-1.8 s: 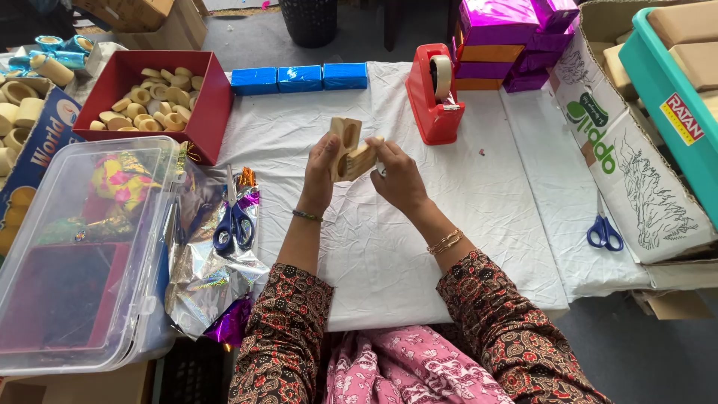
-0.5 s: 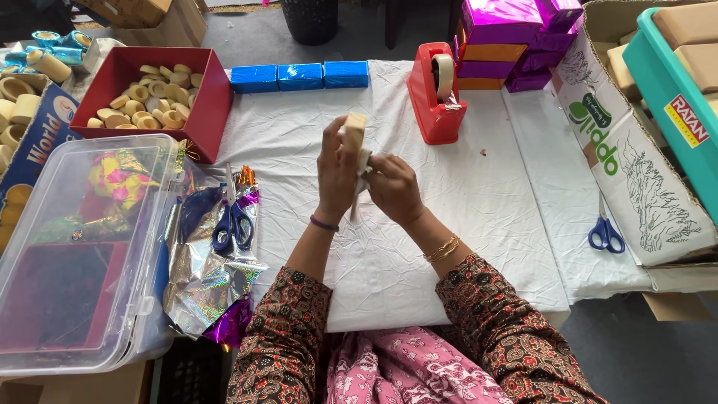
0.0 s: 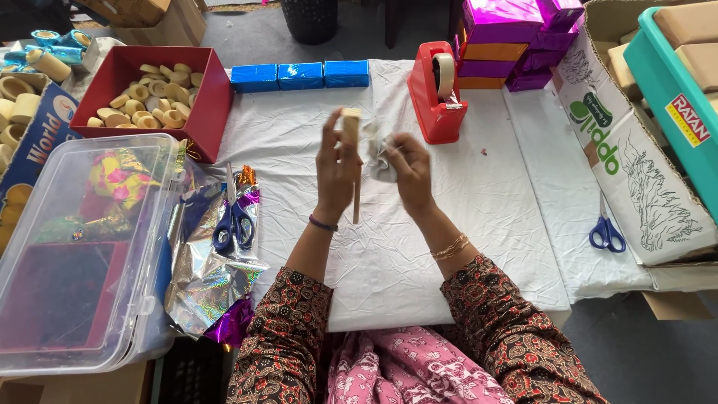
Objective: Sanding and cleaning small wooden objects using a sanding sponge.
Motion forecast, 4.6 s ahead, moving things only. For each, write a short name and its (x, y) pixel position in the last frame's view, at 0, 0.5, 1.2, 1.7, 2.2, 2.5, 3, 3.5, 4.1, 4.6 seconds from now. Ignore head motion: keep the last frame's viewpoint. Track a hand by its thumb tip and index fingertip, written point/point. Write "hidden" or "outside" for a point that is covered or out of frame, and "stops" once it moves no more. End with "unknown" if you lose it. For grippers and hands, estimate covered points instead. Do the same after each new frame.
small wooden box with swivel lid: (351, 151) (379, 160) (345, 151) (348, 154) (364, 160) (376, 150) (372, 173) (374, 172) (333, 150) (335, 149)
crumpled white cloth: (379, 158) (399, 164) (415, 147) (370, 173) (369, 176) (392, 169) (384, 160) (384, 158) (381, 168) (352, 167)
left hand: (347, 137)/(339, 109) (389, 161)/(382, 121) (325, 130)/(326, 105) (323, 135)/(345, 125) (356, 138)/(367, 127) (379, 151)/(364, 114) (371, 144)/(388, 140) (375, 146)/(385, 125) (301, 132)/(313, 107) (307, 135)/(329, 120)
right hand: (384, 152)/(381, 146) (391, 154)/(387, 152) (417, 147)/(417, 133) (363, 178)/(358, 168) (374, 175)/(371, 167) (376, 173)/(374, 171) (394, 155)/(395, 156) (399, 153)/(396, 151) (387, 155)/(383, 151) (359, 176)/(347, 170)

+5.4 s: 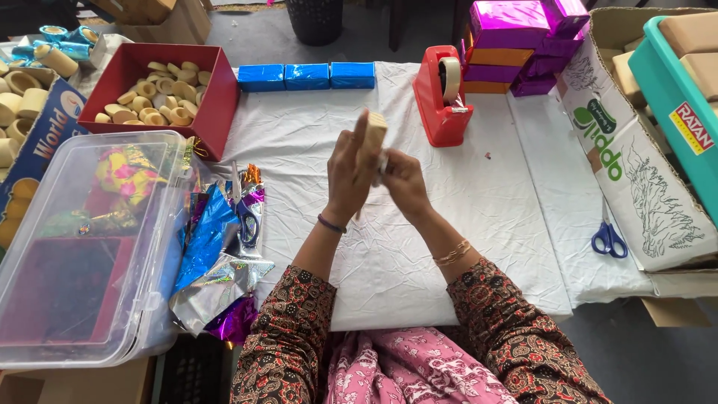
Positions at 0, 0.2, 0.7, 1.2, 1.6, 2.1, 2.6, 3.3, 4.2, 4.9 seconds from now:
small wooden box with swivel lid: (372, 144) (377, 145) (384, 158) (362, 156) (376, 174) (386, 177) (374, 186) (381, 189) (371, 174) (419, 156)
crumpled white cloth: (384, 164) (392, 171) (401, 145) (362, 169) (382, 160) (408, 140) (373, 159) (385, 159) (374, 157) (442, 130)
left hand: (373, 147)/(361, 111) (377, 148)/(366, 113) (387, 151)/(382, 118) (345, 148)/(366, 149) (365, 150)/(382, 145) (381, 149)/(399, 147) (368, 156)/(384, 151) (363, 146)/(389, 148) (343, 137)/(382, 138) (412, 198)/(418, 145)
right hand: (375, 169)/(370, 163) (389, 166)/(379, 156) (402, 151)/(402, 149) (369, 183)/(360, 165) (390, 168)/(381, 149) (418, 147)/(409, 129) (372, 179)/(372, 159) (383, 172)/(381, 158) (373, 167)/(374, 145) (438, 133)/(434, 122)

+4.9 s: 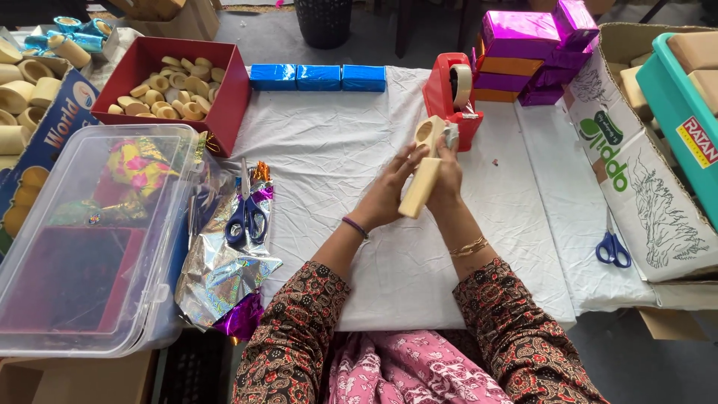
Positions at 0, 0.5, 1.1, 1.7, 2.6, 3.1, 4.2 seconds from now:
small wooden box with swivel lid: (426, 159) (375, 157) (361, 161) (353, 162) (358, 162) (352, 161) (340, 155)
crumpled white cloth: (450, 135) (423, 150) (393, 154) (391, 168) (404, 150) (384, 174) (397, 175)
left hand: (418, 201)/(427, 148) (373, 146)/(390, 133) (351, 145)/(380, 148) (373, 153)/(382, 160) (349, 149)/(373, 147) (358, 154)/(374, 152) (322, 144)/(343, 142)
right hand: (446, 137)/(442, 126) (419, 139)/(422, 133) (401, 155)/(398, 147) (392, 164)/(390, 163) (398, 153)/(392, 143) (383, 163)/(380, 153) (395, 154)/(400, 145)

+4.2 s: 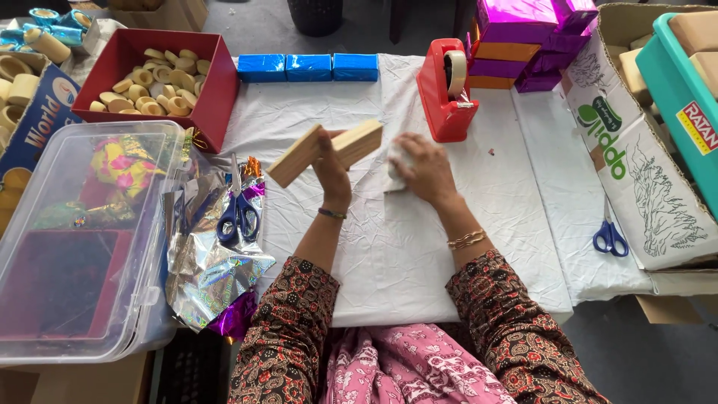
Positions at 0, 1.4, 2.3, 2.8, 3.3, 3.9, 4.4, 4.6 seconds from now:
small wooden box with swivel lid: (340, 148) (354, 156) (353, 160) (358, 161) (356, 160) (394, 159) (394, 156) (387, 155)
crumpled white cloth: (398, 168) (384, 147) (382, 156) (383, 148) (389, 148) (414, 151) (408, 159) (404, 166)
left hand: (321, 136)/(343, 135) (360, 143)/(370, 143) (359, 151)/(379, 137) (352, 148)/(377, 138) (349, 148)/(374, 141) (399, 155)/(400, 142) (387, 155)/(393, 127) (376, 149)/(380, 123)
right hand: (396, 146)/(401, 137) (395, 152)/(389, 139) (381, 172)/(377, 153) (391, 155)/(384, 144) (400, 150)/(392, 141) (438, 134)/(413, 125) (425, 141)/(396, 132) (428, 140)/(398, 133)

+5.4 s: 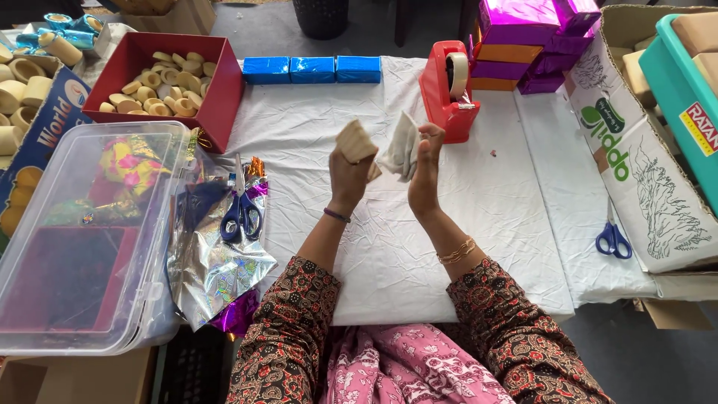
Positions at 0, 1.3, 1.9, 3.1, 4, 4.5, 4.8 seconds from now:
small wooden box with swivel lid: (358, 148) (369, 150) (364, 162) (393, 155) (393, 154) (391, 152) (366, 147)
crumpled white cloth: (401, 147) (383, 176) (379, 167) (397, 137) (401, 135) (401, 133) (417, 134)
left hand: (375, 148)/(371, 153) (348, 134)/(381, 141) (348, 132)/(372, 142) (385, 149)/(398, 144) (389, 150)/(400, 147) (385, 149)/(393, 145) (382, 146)/(375, 140)
right hand: (425, 140)/(417, 133) (377, 182)/(377, 180) (359, 184)/(361, 157) (403, 149)/(395, 137) (399, 151)/(394, 142) (398, 150)/(394, 142) (427, 137)/(435, 111)

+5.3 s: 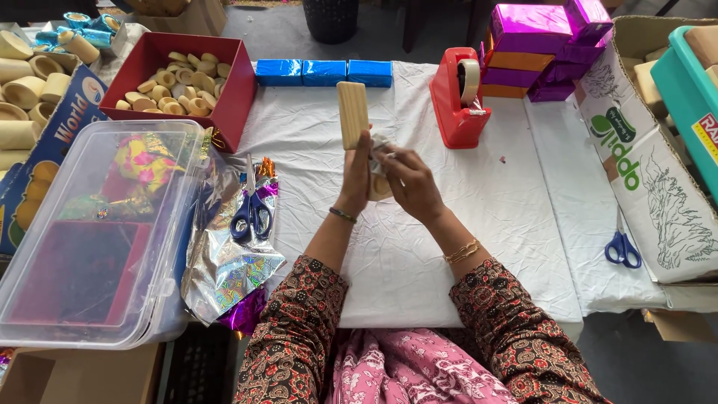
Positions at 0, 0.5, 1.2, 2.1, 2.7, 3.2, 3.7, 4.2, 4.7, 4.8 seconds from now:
small wooden box with swivel lid: (362, 144) (398, 153) (384, 150) (343, 142) (373, 149) (382, 148) (378, 145) (370, 144) (359, 146) (360, 147)
crumpled white cloth: (381, 149) (387, 170) (397, 154) (387, 162) hidden hidden (386, 173) (396, 158) (405, 144) (401, 145)
left hand: (361, 134)/(372, 125) (413, 156)/(386, 139) (400, 153)/(384, 141) (340, 127)/(346, 123) (384, 142)/(372, 131) (401, 155)/(379, 130) (380, 141)/(393, 140) (388, 146)/(383, 143) (370, 138)/(355, 130) (362, 135)/(364, 134)
right hand: (390, 167)/(385, 148) (391, 165)/(385, 165) (396, 158)/(386, 158) (387, 165)/(393, 158) (375, 175)/(373, 172) (377, 177)/(374, 173) (390, 170)/(381, 164) (386, 173)/(380, 163) (414, 145)/(410, 138) (411, 146)/(408, 131)

